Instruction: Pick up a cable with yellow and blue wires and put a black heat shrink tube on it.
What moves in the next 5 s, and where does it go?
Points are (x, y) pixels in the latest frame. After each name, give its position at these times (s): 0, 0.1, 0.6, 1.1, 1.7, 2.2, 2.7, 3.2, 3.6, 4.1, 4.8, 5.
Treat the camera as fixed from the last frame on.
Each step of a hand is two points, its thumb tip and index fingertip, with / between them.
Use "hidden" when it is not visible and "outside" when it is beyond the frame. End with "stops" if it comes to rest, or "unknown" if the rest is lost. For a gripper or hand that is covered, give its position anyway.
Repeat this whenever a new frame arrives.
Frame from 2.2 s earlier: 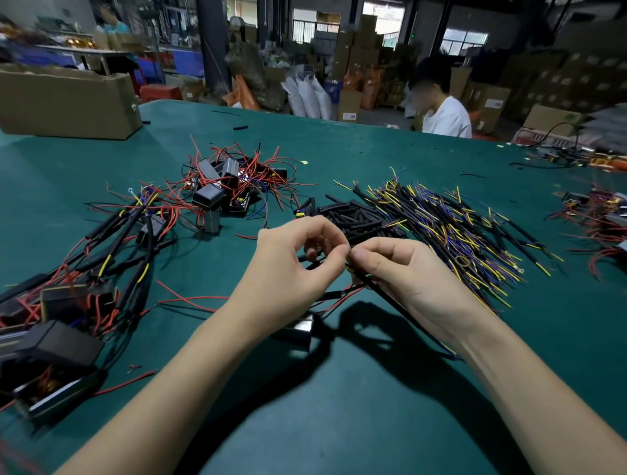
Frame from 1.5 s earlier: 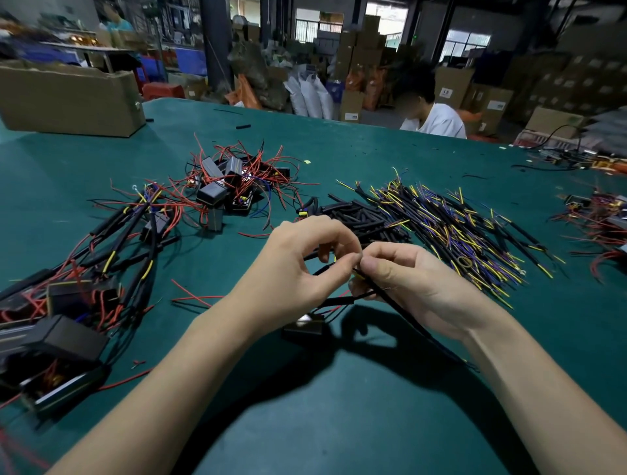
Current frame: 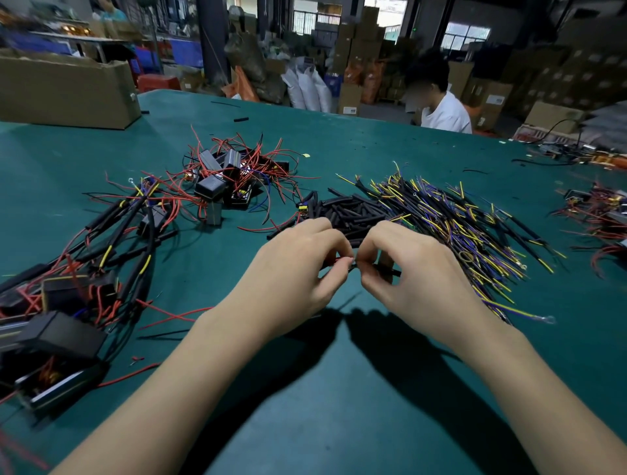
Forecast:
black box component with red wires: hidden hidden (298, 326) (293, 330) (297, 330) (300, 329) (304, 327) (308, 325) (300, 325) (289, 326) (280, 332) (278, 333)
black cable with yellow and blue wires: (390, 271) (390, 276) (395, 271) (399, 268) (404, 268) (419, 320) (429, 322) (432, 304) (371, 265) (356, 247) (394, 276) (380, 285)
left hand: (351, 254)/(349, 257) (352, 255)/(350, 265) (352, 260)/(344, 260) (351, 270)/(351, 264) (351, 271)/(352, 268) (353, 268)/(347, 267) (365, 272)/(359, 267) (359, 257)/(347, 262) (359, 263)/(350, 263) (361, 254)/(359, 261) (352, 269)/(344, 274) (355, 269)/(344, 276)
right hand: (363, 263)/(366, 265) (369, 254)/(370, 263) (356, 261)/(357, 265) (360, 262)/(362, 270) (360, 267)/(359, 277) (363, 272)/(354, 285) (367, 277)/(358, 283) (374, 265)/(371, 273) (364, 263)/(369, 271) (370, 239)/(370, 251) (361, 262)/(356, 265) (359, 259)/(358, 262)

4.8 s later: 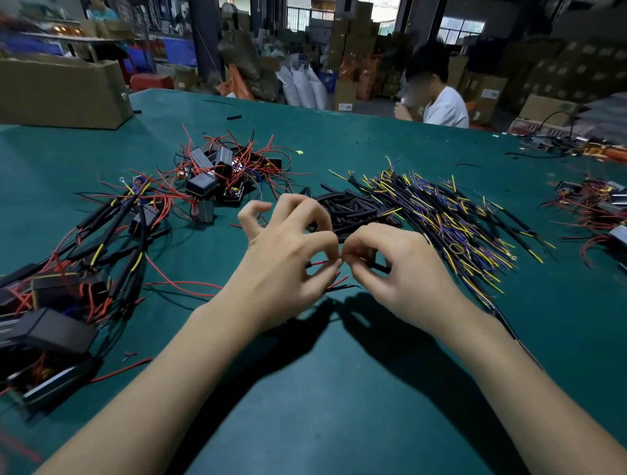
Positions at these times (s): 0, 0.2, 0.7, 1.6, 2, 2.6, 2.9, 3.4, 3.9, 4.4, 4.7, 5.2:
black box component with red wires: (270, 325) (267, 327) (259, 318) (261, 320) (263, 319) (229, 299) (223, 291) (260, 317) (259, 314) (256, 317) (255, 319) (252, 319)
black cable with yellow and blue wires: (382, 268) (368, 277) (342, 250) (340, 250) (367, 252) (370, 264) (368, 263) (370, 261) (371, 262) (368, 263) (365, 258) (433, 286)
left hand: (340, 262)/(332, 267) (342, 262)/(332, 269) (334, 258)/(327, 238) (331, 252)/(328, 261) (324, 251)/(324, 259) (364, 276)/(345, 260) (329, 242)/(333, 249) (332, 243)/(335, 242) (336, 244)/(329, 236) (326, 237)/(327, 246) (328, 234)/(328, 247) (328, 242)/(321, 259)
right hand: (349, 255)/(344, 258) (347, 252)/(346, 255) (343, 251)/(337, 262) (344, 247)/(342, 259) (342, 248)/(337, 252) (341, 257)/(337, 263) (340, 254)/(336, 263) (337, 247)/(332, 254) (332, 249)/(328, 257) (329, 251)/(328, 257) (328, 248)/(321, 247) (342, 241)/(336, 250)

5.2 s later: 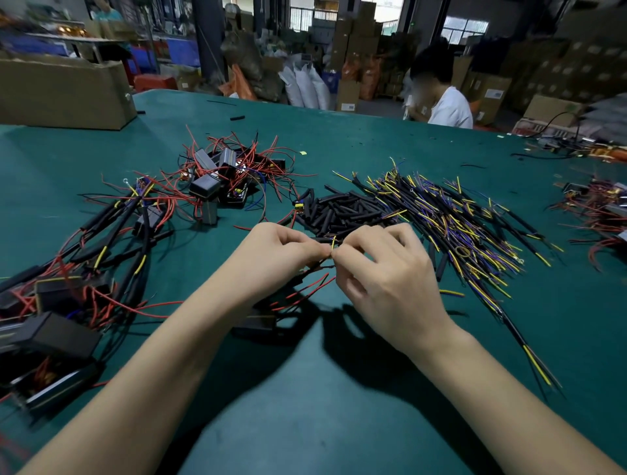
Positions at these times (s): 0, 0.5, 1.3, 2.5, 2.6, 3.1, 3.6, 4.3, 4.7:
black box component with red wires: (257, 323) hidden hidden (274, 321) (274, 321) (277, 320) stops
black cable with yellow and blue wires: (441, 291) (377, 257) (383, 254) (374, 274) (374, 274) (364, 263) (364, 277) (367, 276) (367, 267)
left hand: (334, 245)/(326, 262) (342, 255)/(334, 253) (346, 260)/(344, 256) (344, 258)/(343, 262) (344, 259)/(344, 262) (338, 254)/(341, 263) (336, 250)/(337, 259) (340, 249)/(342, 257) (343, 247)/(347, 252)
right hand: (348, 244)/(342, 254) (344, 254)/(341, 261) (346, 255)/(347, 258) (350, 258)/(353, 262) (351, 259)/(352, 263) (350, 256)/(352, 262) (340, 263)/(343, 261) (345, 257)/(347, 258) (349, 252)/(349, 258)

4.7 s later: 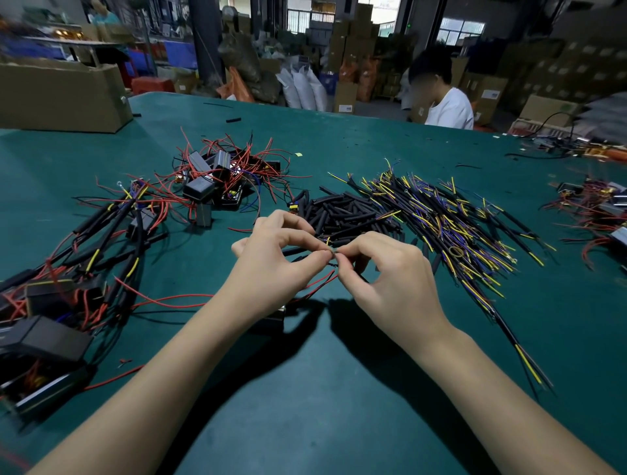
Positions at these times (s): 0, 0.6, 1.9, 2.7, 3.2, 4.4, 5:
black box component with red wires: (271, 319) hidden hidden hidden hidden hidden (283, 303)
black cable with yellow and blue wires: (359, 268) (370, 264) (346, 269) (372, 262) (356, 263) (376, 264) (392, 247)
left hand: (334, 248)/(337, 253) (338, 252)/(333, 254) (343, 260)/(333, 267) (336, 252)/(333, 257) (338, 256)/(324, 261) (338, 258)/(327, 248) (323, 249)/(322, 246)
right hand: (340, 253)/(341, 259) (340, 252)/(339, 262) (333, 270)/(337, 270) (334, 257)/(330, 258) (338, 255)/(338, 258) (349, 247)/(348, 251) (358, 247)/(356, 248)

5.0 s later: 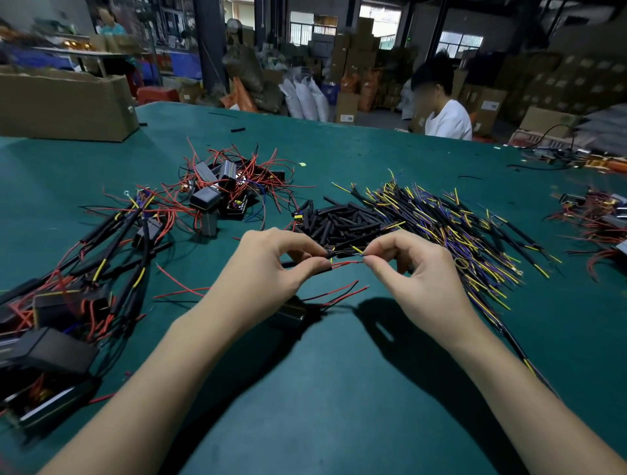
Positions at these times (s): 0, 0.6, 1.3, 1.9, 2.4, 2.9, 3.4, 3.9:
black box component with red wires: (290, 314) (295, 320) hidden hidden hidden (246, 292) (242, 296) (280, 316)
black cable with yellow and blue wires: (400, 260) (398, 271) (391, 276) (395, 270) (389, 263) (379, 272) (404, 275) (392, 268)
left hand: (331, 261)/(329, 258) (346, 261)/(341, 257) (341, 267)/(339, 264) (341, 259)/(343, 259) (351, 264)/(347, 256) (360, 270)/(351, 265) (370, 279)/(360, 266) (317, 281)/(317, 288)
right hand: (365, 258)/(363, 259) (360, 257)/(359, 260) (357, 261)/(356, 265) (354, 268)/(357, 249) (361, 263)/(361, 263) (380, 274)/(376, 277) (371, 277)/(373, 279) (376, 275)/(375, 275)

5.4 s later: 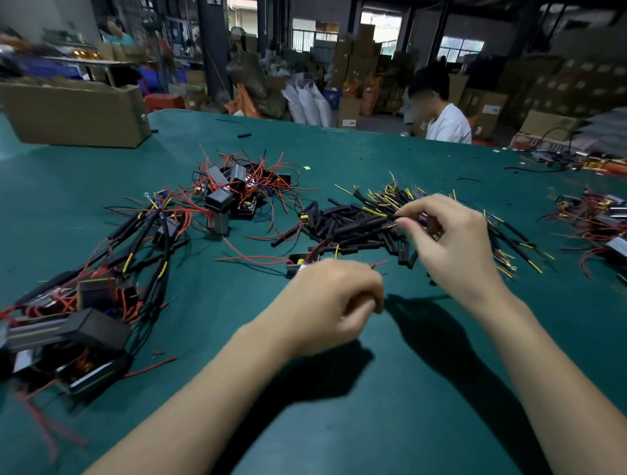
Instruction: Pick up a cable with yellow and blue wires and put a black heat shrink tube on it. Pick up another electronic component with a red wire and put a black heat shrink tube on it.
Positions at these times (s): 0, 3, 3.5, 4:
black box component with red wires: (299, 264) (84, 350) stops
black cable with yellow and blue wires: (377, 225) (116, 249) stops
black box component with red wires: (238, 175) (233, 176) (236, 175) (318, 153)
right hand: (399, 220)/(396, 219) (227, 205)/(236, 179) (233, 182)/(242, 178) (324, 144)/(314, 152)

